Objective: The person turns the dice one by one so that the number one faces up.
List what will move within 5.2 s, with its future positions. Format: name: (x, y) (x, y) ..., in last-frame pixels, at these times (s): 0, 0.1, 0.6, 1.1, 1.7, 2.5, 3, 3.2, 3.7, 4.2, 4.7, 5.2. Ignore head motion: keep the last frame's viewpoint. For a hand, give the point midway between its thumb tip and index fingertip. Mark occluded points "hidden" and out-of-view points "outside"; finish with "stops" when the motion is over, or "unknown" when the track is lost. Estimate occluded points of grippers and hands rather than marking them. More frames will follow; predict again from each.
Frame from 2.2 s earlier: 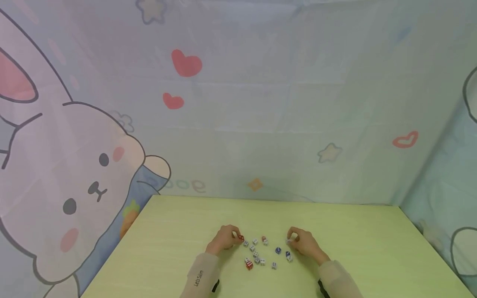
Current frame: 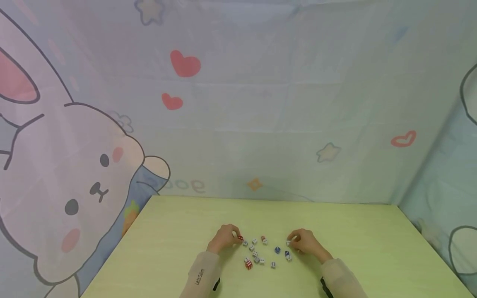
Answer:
small white die: (288, 243) (288, 242) (289, 243) (290, 244) (290, 242) (294, 241) (304, 238) stops
right hand: (285, 237) (284, 237) (285, 237) (285, 239) (284, 237) (288, 237) (297, 234) stops

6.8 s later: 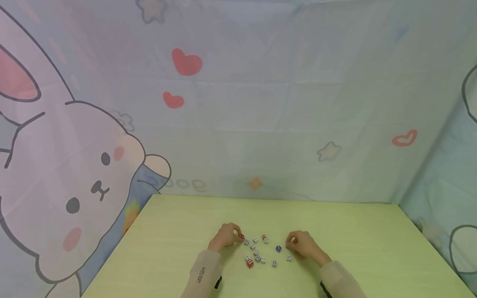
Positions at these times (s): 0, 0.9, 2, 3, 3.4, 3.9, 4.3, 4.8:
blue die: (288, 247) (288, 247) (288, 245) (289, 246) (289, 245) (289, 245) (295, 244) (302, 241)
right hand: (282, 238) (282, 241) (283, 239) (284, 240) (284, 240) (284, 240) (289, 239) (295, 236)

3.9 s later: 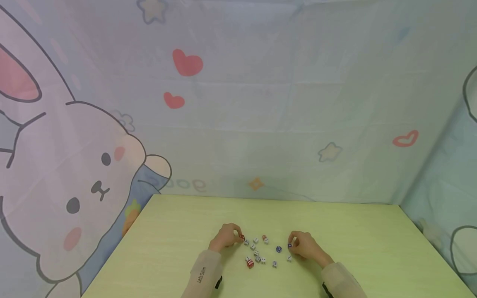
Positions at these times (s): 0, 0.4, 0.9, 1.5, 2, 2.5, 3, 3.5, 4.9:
blue die: (290, 245) (295, 244) (302, 241) (300, 236) stops
right hand: (284, 240) (289, 240) (296, 236) (293, 232) (292, 232) (293, 234) (282, 240) (275, 240) (276, 242)

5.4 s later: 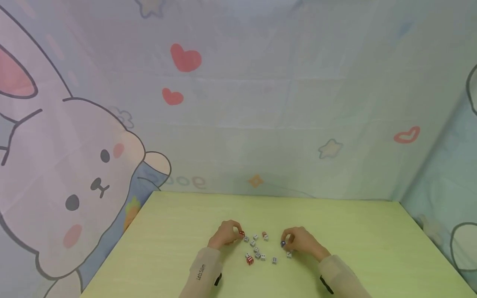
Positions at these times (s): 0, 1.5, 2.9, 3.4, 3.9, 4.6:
blue die: (283, 243) (292, 232) stops
right hand: (278, 239) (286, 226) (284, 249) stops

